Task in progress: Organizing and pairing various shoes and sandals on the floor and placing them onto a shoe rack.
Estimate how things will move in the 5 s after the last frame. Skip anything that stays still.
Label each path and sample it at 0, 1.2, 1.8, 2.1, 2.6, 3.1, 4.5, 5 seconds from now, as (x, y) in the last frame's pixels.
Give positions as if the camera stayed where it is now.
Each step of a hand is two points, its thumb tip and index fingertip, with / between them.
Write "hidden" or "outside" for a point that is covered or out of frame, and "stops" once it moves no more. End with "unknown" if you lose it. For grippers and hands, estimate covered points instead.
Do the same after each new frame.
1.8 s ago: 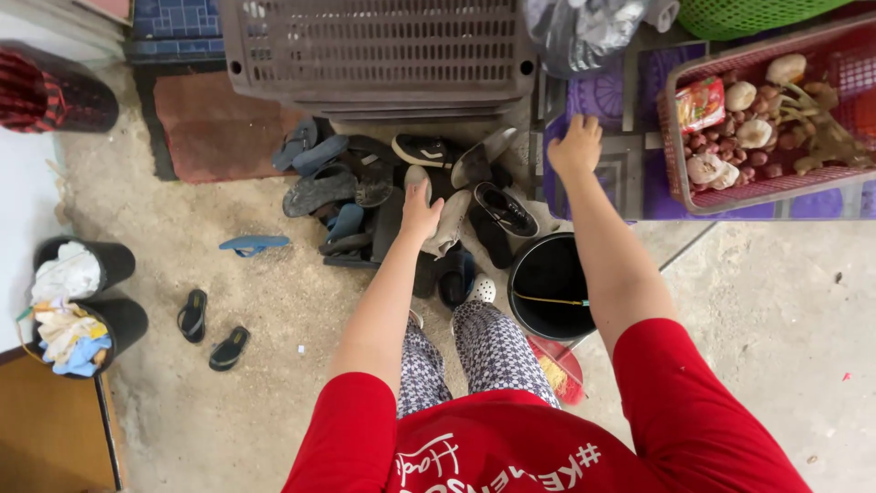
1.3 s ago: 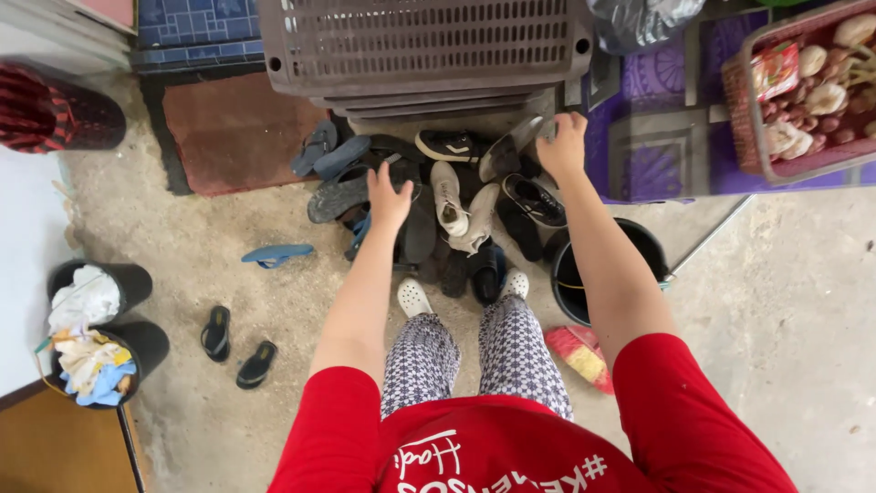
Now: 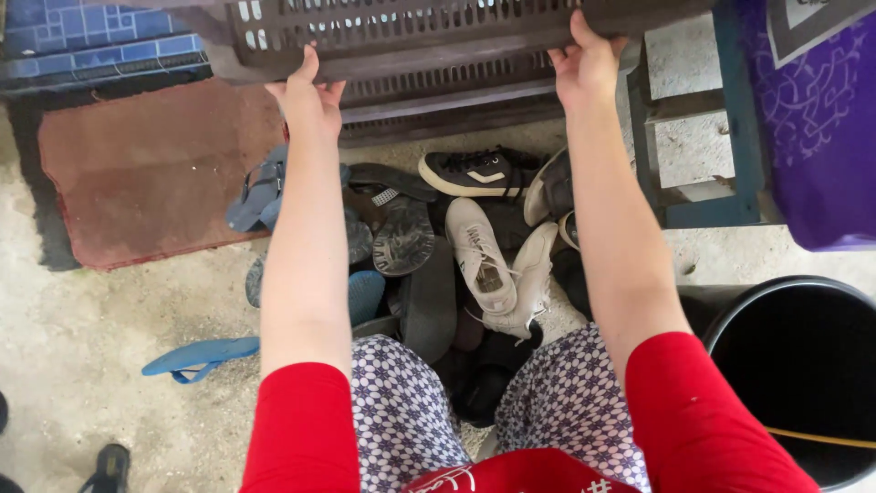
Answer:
black sneaker with white sole: (475, 173) (475, 173) (475, 173) (475, 173) (474, 159) (476, 168) (512, 112) (512, 56)
black sneaker with white sole: (571, 230) (571, 230) (632, 242) (607, 203) (591, 229) (584, 226) (590, 116) (569, 51)
white sneaker: (480, 255) (500, 252) stops
left hand: (310, 54)/(278, 50) (496, 232)/(491, 218) (501, 252)/(508, 231) (498, 223)/(509, 209) (530, 180)/(535, 139) (509, 211)/(498, 189) (540, 191)/(530, 175) (528, 82)/(518, 63)
right hand: (576, 19)/(623, 3) (578, 189)/(588, 183) (580, 203)/(611, 217) (624, 174)/(636, 177) (582, 236)/(594, 215) (607, 247)/(608, 221) (620, 185)/(634, 166) (573, 75)/(595, 51)

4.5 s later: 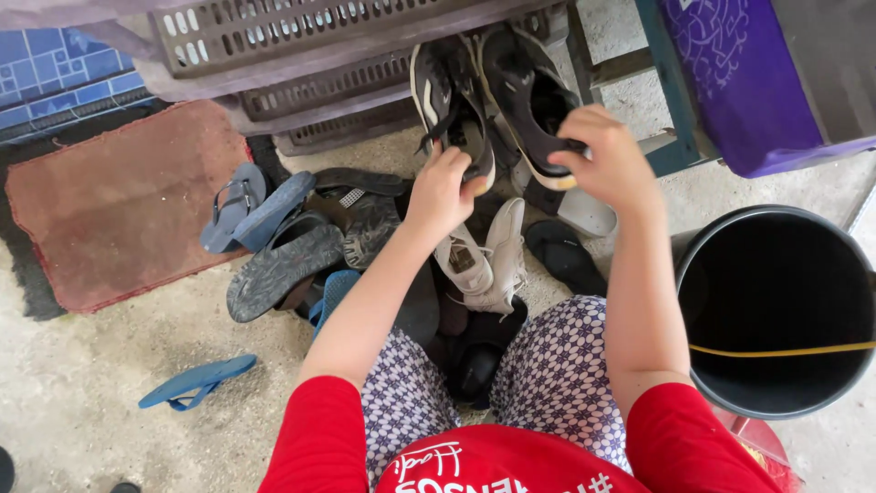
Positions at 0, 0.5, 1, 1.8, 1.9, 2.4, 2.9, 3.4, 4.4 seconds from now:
black sneaker with white sole: (450, 110) (450, 48) (455, 42) (443, 59) stops
black sneaker with white sole: (531, 103) (505, 32) (492, 34) (488, 50) stops
white sneaker: (463, 257) (463, 257) (463, 257) (434, 175) (427, 175) (431, 186) (360, 152) (287, 137) (315, 68)
white sneaker: (502, 256) (502, 256) (502, 256) (488, 184) (485, 180) (499, 182) (401, 113) (374, 114) (342, 60)
left hand: (481, 182)/(468, 167) (462, 78)/(448, 61) (455, 58)/(448, 25) (437, 204)/(434, 180) (449, 208)/(437, 196) (456, 230)/(450, 212) (391, 198)/(388, 180) (333, 207)/(322, 192) (333, 75)/(326, 55)
right hand: (553, 163)/(562, 142) (504, 65)/(521, 38) (497, 42)/(507, 21) (489, 197)/(500, 179) (484, 198)/(497, 183) (488, 239)/(505, 232) (447, 182)/(464, 155) (421, 172)/(435, 149) (379, 53)/(390, 47)

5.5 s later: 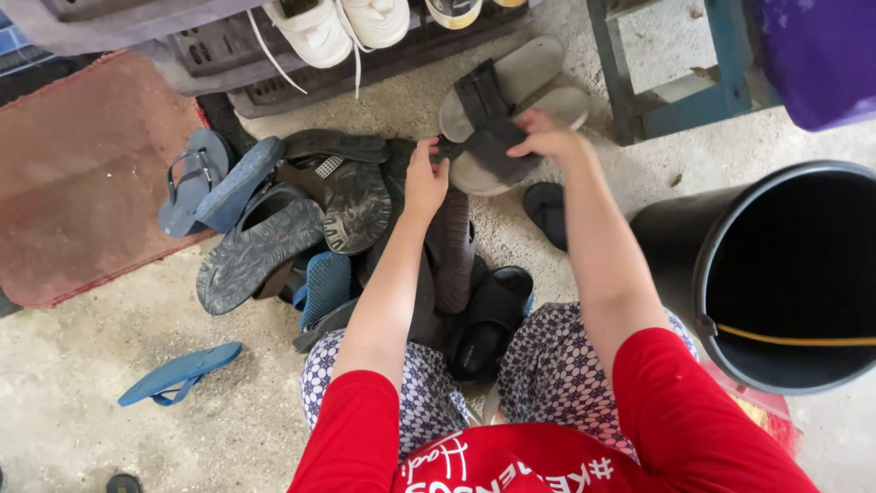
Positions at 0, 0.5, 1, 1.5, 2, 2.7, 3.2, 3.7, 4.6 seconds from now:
grey slide with black strap: (500, 86) (500, 86) (465, 139) (469, 118) (513, 33) (476, 50) (478, 61) (451, 70) hidden
grey slide with black strap: (515, 144) (492, 167) (426, 166) (413, 133) (416, 80) (407, 62) (408, 79) (403, 77) hidden
brown sandal with marbled sole: (356, 207) (356, 207) (356, 207) (356, 207) (356, 207) (356, 207) (356, 207) (356, 207) (382, 197)
left hand: (447, 161)/(435, 139) (448, 175)/(441, 165) (448, 187)/(426, 180) (452, 186)/(431, 180) (423, 124)/(396, 96) (420, 85)/(395, 72) (415, 129)/(392, 118) (418, 112)/(399, 92) (395, 148)/(380, 135)
right hand: (513, 156)/(523, 119) (481, 135)/(488, 120) (475, 158)/(508, 128) (510, 166)/(510, 150) (501, 82)/(525, 59) (484, 75)/(512, 55) (489, 73)/(507, 55) (468, 89)/(479, 63) (454, 237)/(471, 210)

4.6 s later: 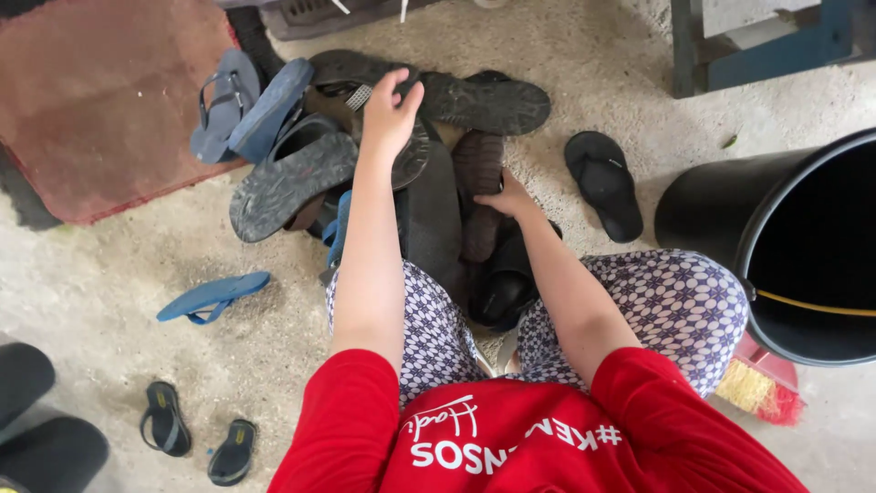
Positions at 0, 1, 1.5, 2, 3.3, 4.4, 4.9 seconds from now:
brown sandal with marbled sole: (405, 148) (462, 116) (469, 114) (485, 127) (467, 128) outside outside
brown sandal with marbled sole: (292, 185) (297, 195) (268, 158) (428, 99) (420, 144) (501, 16) outside
left hand: (419, 91)/(403, 75) (278, 212)/(282, 231) (274, 155)/(258, 171) (446, 137)/(428, 128) (450, 195)/(448, 177) (466, 178)/(454, 152) (476, 162)/(460, 132)
right hand: (474, 196)/(495, 167) (500, 24)/(510, 17) (495, 43)/(506, 32) (509, 89)/(523, 73) (447, 125)/(452, 119) outside unknown

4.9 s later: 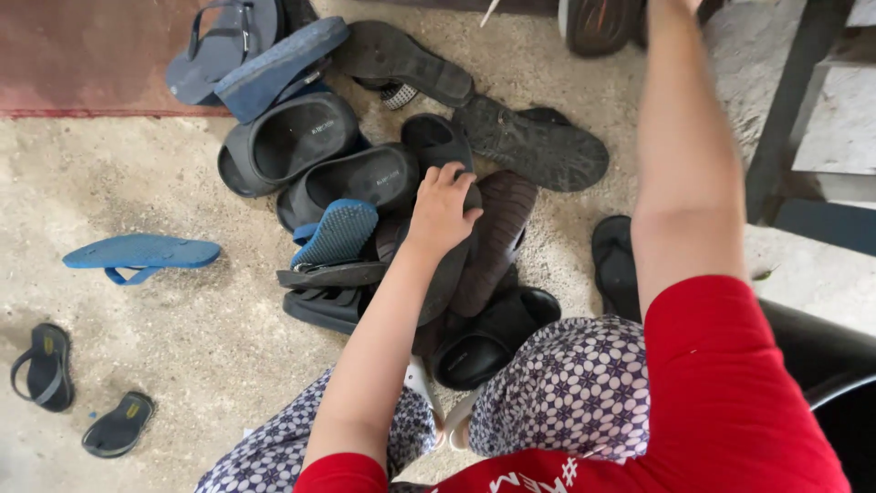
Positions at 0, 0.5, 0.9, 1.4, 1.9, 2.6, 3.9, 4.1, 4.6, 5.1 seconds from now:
brown sandal with marbled sole: (644, 58) (643, 33) stops
black strapped sandal: (446, 267) (446, 267) (446, 267) (446, 267) (425, 268) (509, 139) (514, 140) (509, 136) (452, 124) (452, 124)
black strapped sandal: (326, 307) (326, 307) (326, 307) (326, 307) (326, 307) (326, 307) (326, 307) (326, 307) (326, 307) (359, 308)
black flip-flop with beaded strap: (401, 63) (401, 63) (401, 63) (431, 85) (523, 123) stops
black flip-flop with beaded strap: (331, 275) (331, 275) (331, 275) (331, 275) (331, 275) (321, 279) (361, 104) stops
blue flip-flop: (335, 234) (335, 234) (335, 234) (335, 234) (335, 234) (339, 233) (353, 225) stops
left hand: (477, 215)/(472, 177) (470, 204)/(462, 173) (472, 200)/(462, 179) (386, 168)/(371, 150) (425, 160)/(412, 139) (394, 255)/(383, 229) (374, 194)/(396, 178) (393, 197)/(389, 163) (332, 198)/(319, 176) (304, 205)/(289, 185)

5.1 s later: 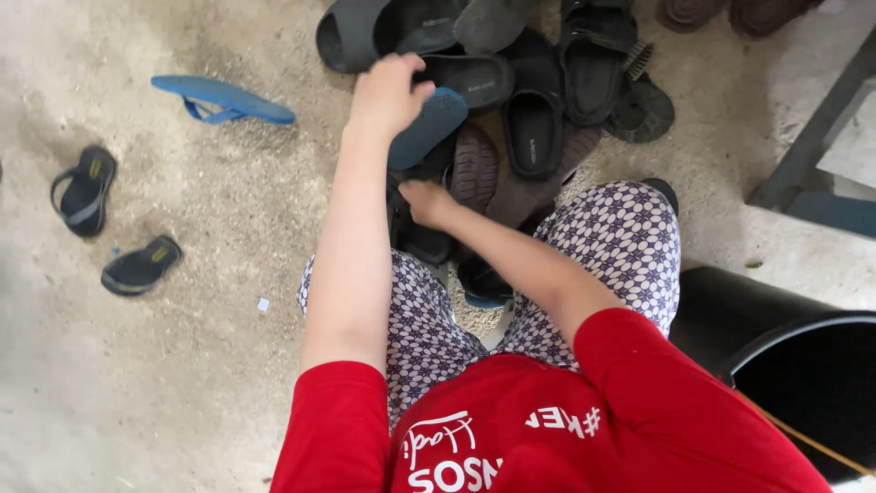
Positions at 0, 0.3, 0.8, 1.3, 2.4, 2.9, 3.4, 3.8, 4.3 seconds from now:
black strapped sandal: (595, 62) (595, 62) (614, 36) (651, 16) hidden hidden hidden hidden hidden
black strapped sandal: (422, 226) (563, 8) outside outside outside hidden hidden hidden hidden
black flip-flop with beaded strap: (638, 62) (638, 62) (638, 62) (638, 62) (638, 62) (638, 62) (689, 20) outside outside
black flip-flop with beaded strap: (490, 22) (490, 22) (490, 22) (490, 22) (490, 22) (548, 3) (579, 73) (602, 45) (652, 20)
left hand: (432, 93)/(422, 69) outside (548, 70)/(527, 68) (555, 33)/(544, 5) outside (539, 53)/outside (584, 106)/(596, 75) (533, 8)/outside outside
right hand: (417, 203)/(409, 193) (545, 76)/(546, 49) (600, 98)/(614, 97) (633, 76)/(645, 72) unknown

